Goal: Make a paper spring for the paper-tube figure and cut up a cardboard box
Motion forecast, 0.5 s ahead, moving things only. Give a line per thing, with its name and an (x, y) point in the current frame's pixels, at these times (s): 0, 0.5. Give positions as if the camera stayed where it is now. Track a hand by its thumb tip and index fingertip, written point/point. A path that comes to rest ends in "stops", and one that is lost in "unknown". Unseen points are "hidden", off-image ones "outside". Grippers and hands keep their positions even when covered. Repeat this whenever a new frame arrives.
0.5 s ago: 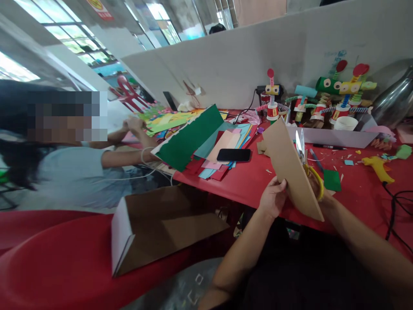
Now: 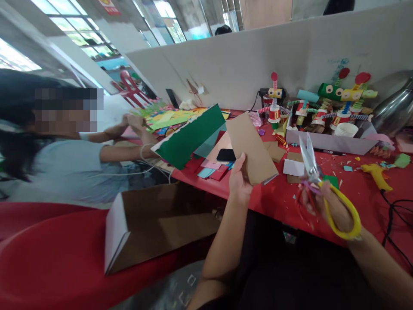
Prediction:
scissors with yellow and red handles: (318, 188) (306, 215)
right hand: (318, 181)/(298, 183) (310, 201)/(286, 210)

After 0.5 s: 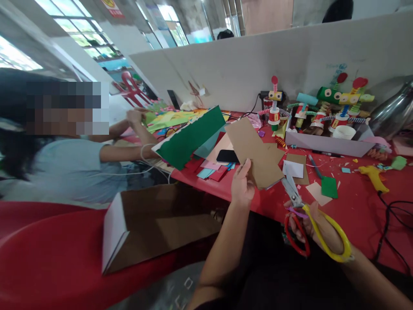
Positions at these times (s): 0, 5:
brown cardboard sheet with white back: (254, 153) (277, 181)
left hand: (250, 158)/(248, 158) (276, 184)/(270, 180)
right hand: (308, 201)/(285, 210) (314, 200)/(300, 228)

